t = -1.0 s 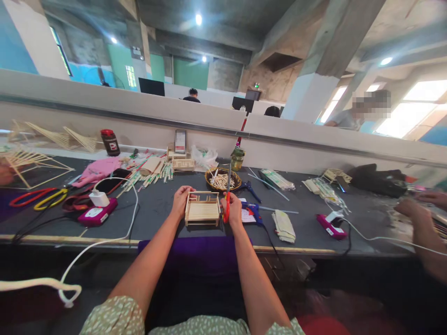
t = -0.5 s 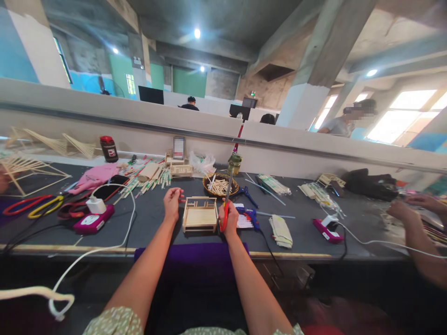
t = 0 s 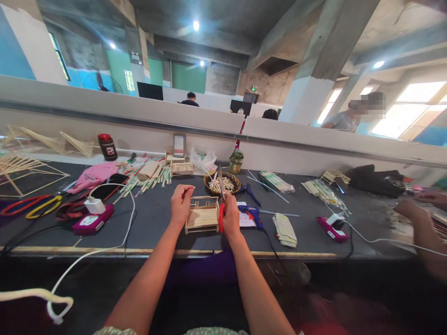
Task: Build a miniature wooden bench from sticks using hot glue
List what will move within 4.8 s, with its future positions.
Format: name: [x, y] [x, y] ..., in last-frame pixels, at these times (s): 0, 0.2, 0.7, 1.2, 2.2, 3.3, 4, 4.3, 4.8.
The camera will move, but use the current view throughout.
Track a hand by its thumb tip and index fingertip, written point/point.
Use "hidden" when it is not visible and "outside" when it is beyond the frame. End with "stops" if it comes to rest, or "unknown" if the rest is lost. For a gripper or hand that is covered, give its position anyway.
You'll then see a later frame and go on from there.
red-handled scissors: [225, 207] [221, 206] [225, 182] [221, 182] [226, 191] [226, 191] [226, 191] [226, 191] hidden
blue-handled cutters: [249, 192] [249, 192] [249, 192] [249, 192] hidden [216, 190] [213, 187] [217, 185] [208, 189]
short wooden stick: [190, 189] [191, 188] [192, 187] [196, 188] [199, 194] [183, 215] hidden hidden hidden
left hand: [192, 189]/[195, 189] [195, 188]/[197, 188] [195, 187]/[197, 186] [198, 190]/[201, 189] [202, 195]/[204, 195] [201, 194]/[200, 195] [204, 196]/[205, 197] [205, 191]/[207, 191] [202, 186]/[202, 186]

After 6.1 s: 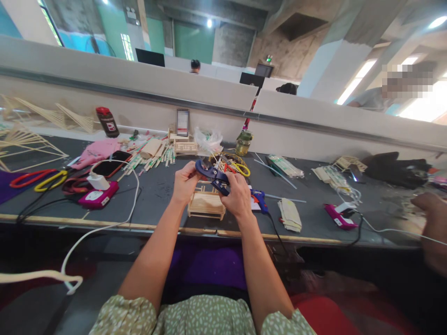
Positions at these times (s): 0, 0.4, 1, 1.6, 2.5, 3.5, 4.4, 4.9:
blue-handled cutters: [212, 173] [213, 175] [212, 176] [213, 176] [214, 176] [218, 165] [223, 161] [224, 156]
left hand: [206, 172]/[207, 173] [207, 174]/[207, 175] [206, 176]/[207, 175] [207, 176]/[207, 175] [207, 174]/[206, 174] [214, 160]/[211, 160] unknown
right hand: [223, 190]/[222, 175] [224, 191]/[223, 176] [223, 192]/[223, 175] [223, 191]/[222, 177] [224, 191]/[223, 175] [225, 181]/[223, 172] [224, 172]/[225, 174] [224, 169]/[224, 170]

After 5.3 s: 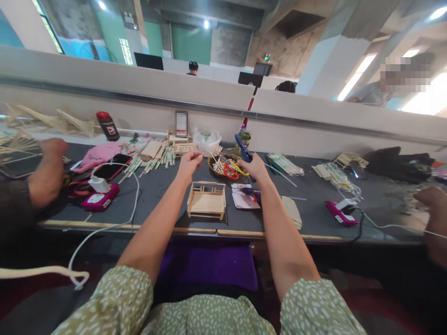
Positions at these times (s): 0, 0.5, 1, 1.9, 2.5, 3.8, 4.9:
blue-handled cutters: [225, 159] [227, 160] [233, 165] stops
short wooden stick: [203, 156] [197, 166] [202, 171] [197, 187] stops
left hand: [205, 156]/[203, 156] [201, 168]/[201, 166] [202, 173]/[200, 166] [196, 184]/[200, 186] [192, 182]/[198, 185] stops

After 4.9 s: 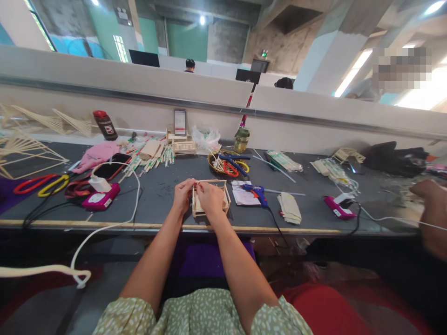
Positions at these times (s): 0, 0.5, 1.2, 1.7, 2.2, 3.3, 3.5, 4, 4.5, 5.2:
left hand: [195, 181]/[197, 183] [195, 181]/[197, 183] [195, 182]/[197, 184] [195, 182]/[197, 184] [199, 185]/[198, 185] [197, 185]/[198, 185] [196, 185]/[197, 184] [196, 187]/[197, 184] [197, 186]/[197, 184] [203, 187]/[203, 187]

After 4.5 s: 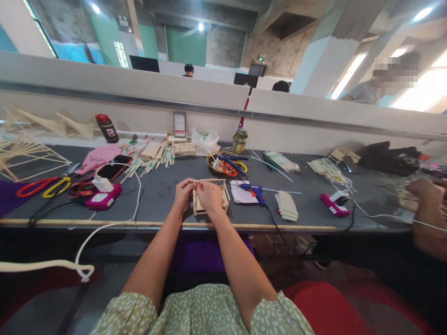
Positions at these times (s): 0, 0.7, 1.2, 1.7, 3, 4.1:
short wooden stick: [196, 184] [201, 185] [201, 185] [200, 184] [212, 158] [212, 156]
left hand: [197, 185]/[197, 183] [202, 186]/[202, 186] [201, 185]/[202, 186] [200, 186]/[203, 186] [211, 160]/[212, 160] [216, 160]/[214, 158]
right hand: [200, 185]/[200, 189] [204, 187]/[204, 189] [204, 186]/[204, 189] [205, 186]/[205, 189] [214, 162]/[213, 166] [237, 171]/[238, 171]

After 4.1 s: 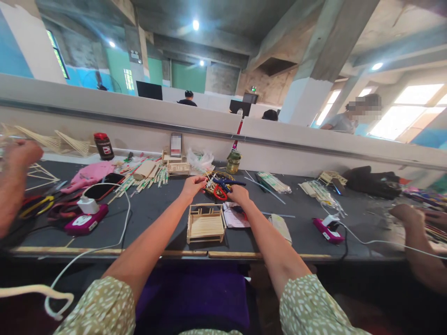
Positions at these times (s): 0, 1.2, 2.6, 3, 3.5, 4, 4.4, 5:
blue-handled cutters: [226, 182] [227, 182] [212, 167] [209, 168] [213, 174] [213, 178] [213, 177] [213, 171]
left hand: [210, 182]/[208, 180] [208, 183]/[205, 181] [214, 175]/[213, 173] [215, 177]/[213, 175] [208, 175]/[206, 172] [206, 177]/[207, 176] [207, 178]/[208, 174] [207, 172]/[209, 170]
right hand: [231, 193]/[232, 192] [231, 192]/[231, 189] [217, 186]/[218, 181] [215, 187]/[223, 160] [220, 189]/[222, 174] [219, 192]/[221, 177] [219, 192]/[221, 177] [220, 186]/[221, 172]

